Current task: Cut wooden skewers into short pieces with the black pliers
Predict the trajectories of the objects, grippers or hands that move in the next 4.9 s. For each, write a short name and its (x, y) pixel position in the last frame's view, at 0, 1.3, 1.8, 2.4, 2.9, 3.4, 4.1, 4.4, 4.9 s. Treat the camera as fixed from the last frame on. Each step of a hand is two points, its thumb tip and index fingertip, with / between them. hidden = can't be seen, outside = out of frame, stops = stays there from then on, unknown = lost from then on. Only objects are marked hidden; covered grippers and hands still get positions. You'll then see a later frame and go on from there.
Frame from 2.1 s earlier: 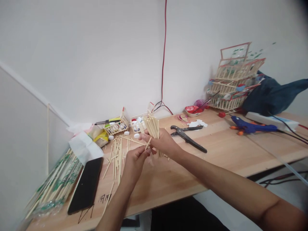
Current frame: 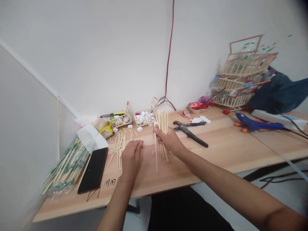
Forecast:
bundle of wooden skewers: (164, 135) (174, 127) (166, 134) (164, 138) (158, 143) (153, 142) (133, 155) (134, 144) (154, 120)
small bunch of wooden skewers: hidden (122, 144) (122, 144) (116, 150) (116, 150) (144, 145) (133, 143) hidden hidden
left hand: (142, 142)/(144, 143) (138, 151)/(138, 152) (131, 159)/(123, 162) (111, 172)/(114, 169) (112, 166)/(111, 173) (145, 159)/(141, 168) (135, 156)/(134, 159) (126, 147)/(132, 153) (145, 134)/(147, 135)
right hand: (153, 129)/(155, 133) (167, 120)/(167, 127) (158, 131)/(156, 136) (156, 133)/(154, 138) (150, 131)/(147, 138) (146, 129)/(144, 133) (137, 153)/(134, 158) (134, 145)/(138, 148) (137, 123)/(140, 127)

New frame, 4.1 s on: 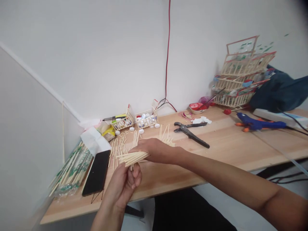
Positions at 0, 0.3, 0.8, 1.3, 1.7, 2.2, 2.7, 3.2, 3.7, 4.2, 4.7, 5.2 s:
bundle of wooden skewers: (135, 157) (136, 146) (154, 122) (177, 101) (167, 126) (152, 136) (158, 136) (155, 135) (152, 131) (156, 133) (160, 133) (160, 132)
left hand: (137, 157)/(136, 161) (128, 149)/(134, 155) (146, 136)/(149, 136) (139, 146)/(141, 151) (125, 159)/(126, 162) (135, 154)/(137, 158) (121, 160)/(118, 165) (119, 162)/(118, 167) (140, 157)/(139, 162) (116, 146)/(113, 146) (116, 140)/(115, 144) (150, 143)/(153, 143)
right hand: (139, 155)/(136, 159) (136, 147)/(140, 150) (138, 126)/(141, 129) (164, 94)/(160, 99) (158, 114)/(158, 121) (139, 128)/(142, 131) (149, 132)/(151, 142) (144, 130)/(144, 134) (141, 127)/(142, 132) (147, 129)/(149, 138) (151, 127)/(153, 135) (149, 131)/(144, 135)

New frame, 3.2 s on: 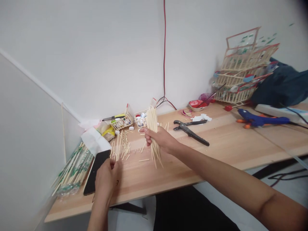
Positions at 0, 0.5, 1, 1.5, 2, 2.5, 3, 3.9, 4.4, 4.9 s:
bundle of wooden skewers: (154, 135) (150, 130) (154, 132) (158, 132) (157, 132) (157, 136) (162, 128) (188, 104) (187, 110) (175, 113)
left hand: (119, 161)/(118, 167) (139, 156)/(138, 162) (116, 146)/(113, 146) (115, 140)/(115, 144) (149, 142)/(151, 143) (163, 153)/(151, 136) (160, 141)/(157, 134) (164, 156)/(165, 159) (153, 162)/(159, 157) (159, 135)/(161, 130)
right hand: (142, 129)/(143, 133) (139, 127)/(140, 131) (144, 129)/(147, 137) (148, 126)/(152, 135) (146, 131)/(142, 135) (149, 138)/(147, 138) (150, 129)/(152, 138) (179, 101)/(182, 109) (183, 115)/(189, 117) (178, 121)/(177, 117)

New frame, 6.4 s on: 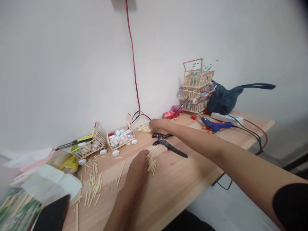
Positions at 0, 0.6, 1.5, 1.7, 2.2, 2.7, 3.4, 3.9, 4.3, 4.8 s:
bundle of wooden skewers: (148, 129) (147, 131) (147, 132) (147, 130) (138, 147) (115, 165) (95, 178) (102, 168) (110, 155) (113, 153)
miniature stick cart with white caps: (121, 137) (121, 137) (121, 137) (121, 137) (121, 137) (121, 137) (124, 138) (130, 135) stops
left hand: (147, 158)/(150, 152) (146, 160)/(150, 155) (146, 161)/(150, 155) (146, 159)/(149, 154) (138, 150)/(131, 138) (109, 170)/(111, 170) (112, 177)/(100, 190) (113, 161)/(111, 165) (110, 157)/(110, 159) (111, 157)/(111, 156)
right hand: (151, 135)/(152, 128) (153, 134)/(150, 130) (152, 131)/(152, 128) (155, 126)/(151, 127) (144, 140)/(141, 143) (123, 163)/(117, 157) (129, 137)/(130, 137) (136, 133)/(135, 134) stops

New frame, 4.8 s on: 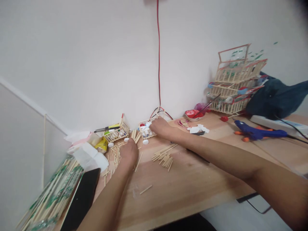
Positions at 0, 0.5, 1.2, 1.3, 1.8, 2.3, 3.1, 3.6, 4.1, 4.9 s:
bundle of wooden skewers: (133, 142) (133, 140) (130, 150) stops
yellow plastic packet: (101, 145) (101, 145) (101, 145) (101, 145) (101, 145) (101, 145) (101, 145) (96, 145) (89, 144) (97, 148)
white tissue paper: (90, 158) (90, 158) (90, 158) (90, 158) (90, 158) (90, 158) (90, 158) (90, 158) (88, 166) (72, 148)
small green and pink box: hidden hidden hidden hidden hidden hidden hidden (96, 149) (90, 149) (89, 150)
left hand: (131, 145)/(131, 145) (130, 141)/(128, 139) (120, 148)/(123, 142) (118, 150)/(122, 142) (121, 163)/(119, 161) (112, 170)/(113, 170) (111, 155)/(117, 152) (93, 164)/(101, 164) (86, 163)/(90, 161) (62, 151)/(63, 145)
right hand: (154, 127)/(153, 130) (151, 129)/(151, 130) (140, 133)/(138, 131) (139, 141)/(140, 142) (138, 156)/(140, 158) (131, 149)/(127, 150) (132, 149)/(129, 150) (144, 149)/(134, 152) (150, 167)/(140, 171) (147, 170)/(139, 173)

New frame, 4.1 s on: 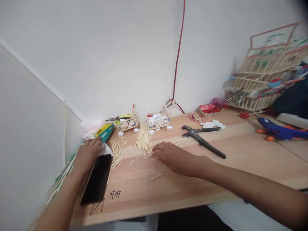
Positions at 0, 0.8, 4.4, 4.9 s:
yellow plastic packet: (103, 130) (92, 129) stops
white tissue paper: (104, 149) (89, 131) (85, 152) (85, 152)
left hand: (100, 148)/(104, 146) (80, 134)/(80, 129) unknown
right hand: (162, 156)/(151, 159) (159, 159)/(151, 161) (163, 144)/(157, 146) (165, 138)/(159, 139)

